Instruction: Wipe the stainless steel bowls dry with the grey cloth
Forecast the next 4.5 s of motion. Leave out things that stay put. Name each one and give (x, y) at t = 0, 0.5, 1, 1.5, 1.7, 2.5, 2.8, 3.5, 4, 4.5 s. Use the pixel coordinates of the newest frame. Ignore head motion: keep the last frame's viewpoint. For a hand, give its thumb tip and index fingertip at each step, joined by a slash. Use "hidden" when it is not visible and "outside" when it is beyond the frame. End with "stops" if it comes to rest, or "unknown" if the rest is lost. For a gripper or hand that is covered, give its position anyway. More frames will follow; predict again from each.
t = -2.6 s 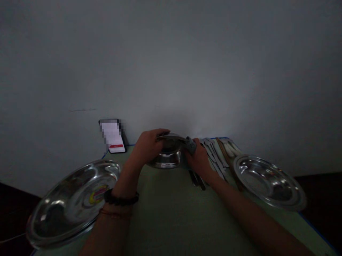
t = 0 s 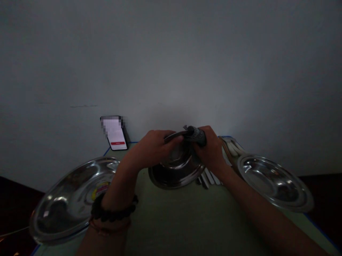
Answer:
small stainless steel bowl: (176, 161) (178, 130) (170, 156) (167, 157) (168, 164) (170, 159) (177, 162) (181, 133) (186, 159) (192, 130)
grey cloth: (196, 135) (194, 142) (186, 143) (190, 142) (187, 144) (190, 142) (195, 134) (200, 138) (205, 127) (205, 130)
left hand: (182, 138)/(182, 142) (163, 113)/(166, 112) (169, 144)/(172, 136) (166, 142)/(170, 142) (166, 144)/(168, 147) (167, 142)/(171, 142) (174, 141)/(177, 146) (175, 129)/(174, 116) (184, 158)/(187, 143) (191, 146)/(186, 116)
right hand: (193, 139)/(195, 134) (193, 134)/(192, 132) (191, 147)/(186, 141) (186, 147)/(188, 142) (185, 148)/(187, 145) (187, 146)/(189, 140) (193, 139)/(193, 130) (195, 133)/(195, 130) (199, 132)/(204, 123) (194, 132)/(211, 125)

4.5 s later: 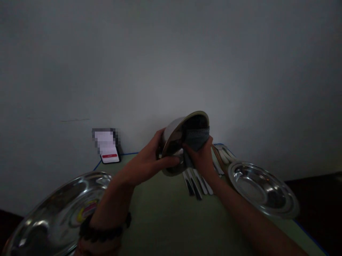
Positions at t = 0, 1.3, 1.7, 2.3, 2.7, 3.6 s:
small stainless steel bowl: (183, 142) (183, 134) (173, 159) (182, 140) (171, 148) (185, 134)
left hand: (180, 160)/(175, 130) (175, 138)/(167, 119) (168, 149)/(176, 136) (171, 136)/(172, 121) (158, 143)/(168, 131) (182, 145)/(169, 117)

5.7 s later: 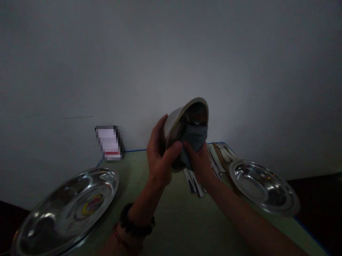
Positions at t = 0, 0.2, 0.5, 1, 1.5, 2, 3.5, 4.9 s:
small stainless steel bowl: (185, 133) (171, 132) (163, 131) (166, 136) (179, 142) (186, 149) (176, 143) (178, 141)
grey cloth: (193, 141) (191, 140) (188, 139) (177, 138) (190, 141) (184, 144) (191, 134) (175, 144)
left hand: (177, 140)/(167, 115) (160, 127)/(159, 120) (149, 121)/(156, 123) (154, 122)/(163, 125) (166, 126)/(172, 126) (166, 125)/(184, 129) (160, 124)/(173, 126) (161, 124)/(173, 127)

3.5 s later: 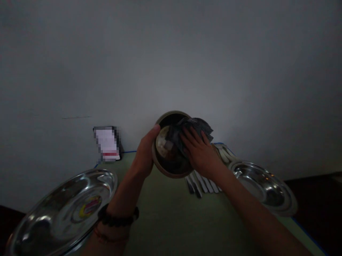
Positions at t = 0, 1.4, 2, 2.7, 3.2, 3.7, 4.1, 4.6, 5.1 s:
small stainless steel bowl: (175, 144) (177, 142) (186, 148) (173, 147) (180, 147) (176, 149) (168, 141) (160, 137) (162, 130)
grey cloth: (190, 135) (174, 146) (181, 145) (170, 159) (194, 138) (171, 154) (181, 151) (169, 154) (180, 141)
left hand: (159, 125)/(172, 127) (160, 126)/(172, 128) (169, 127)/(180, 127) (160, 125)/(169, 126) (168, 127)/(179, 129) (164, 127)/(175, 131) (156, 123)/(164, 126) (139, 119)/(150, 123) unknown
right hand: (185, 150)/(179, 136) (170, 159)/(163, 149) (174, 155)/(177, 133) (171, 170)/(156, 160) (184, 151)/(178, 134) (167, 172)/(155, 151) (175, 165)/(166, 159) (164, 167)/(157, 154) (177, 149)/(181, 134)

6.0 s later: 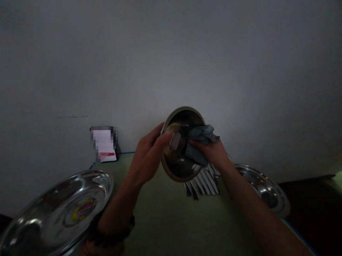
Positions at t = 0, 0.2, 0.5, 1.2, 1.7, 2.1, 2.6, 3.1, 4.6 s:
small stainless steel bowl: (184, 144) (181, 148) (181, 132) (181, 134) (173, 159) (173, 149) (178, 146) (175, 132) (173, 133)
grey cloth: (200, 141) (200, 143) (193, 143) (199, 142) (199, 146) (200, 144) (205, 142) (193, 146) (194, 148)
left hand: (170, 130)/(177, 127) (167, 130)/(173, 127) (185, 143)/(165, 109) (184, 152)/(157, 104) (162, 163)/(168, 122) (158, 138)/(152, 112) (170, 149)/(167, 107) (176, 144)/(149, 94) (166, 141)/(145, 101)
right hand: (190, 142)/(193, 135) (192, 141)/(193, 135) (190, 138)/(186, 138) (193, 134)/(190, 140) (191, 141)/(192, 137) (193, 137)/(192, 135) (195, 136)/(201, 129) (189, 137)/(185, 137) (189, 141)/(190, 137)

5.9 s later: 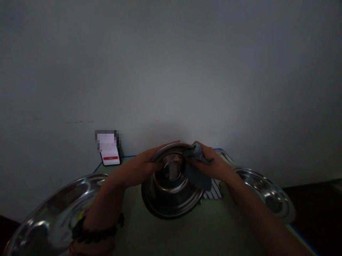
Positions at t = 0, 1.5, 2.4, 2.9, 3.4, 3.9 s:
small stainless steel bowl: (173, 181) (174, 190) (174, 192) (172, 155) (171, 175) (173, 145)
grey cloth: (198, 164) (197, 169) (196, 169) (197, 155) (197, 160) (193, 157)
left hand: (165, 167)/(180, 145) (174, 169)/(184, 146) (176, 170)/(186, 148) (163, 144)/(157, 117) (165, 160)/(177, 138) (166, 153)/(152, 112)
right hand: (190, 159)/(191, 157) (188, 166)/(185, 160) (187, 168)/(181, 161) (192, 142)/(193, 142) (188, 153)/(192, 151) (190, 143)/(189, 143)

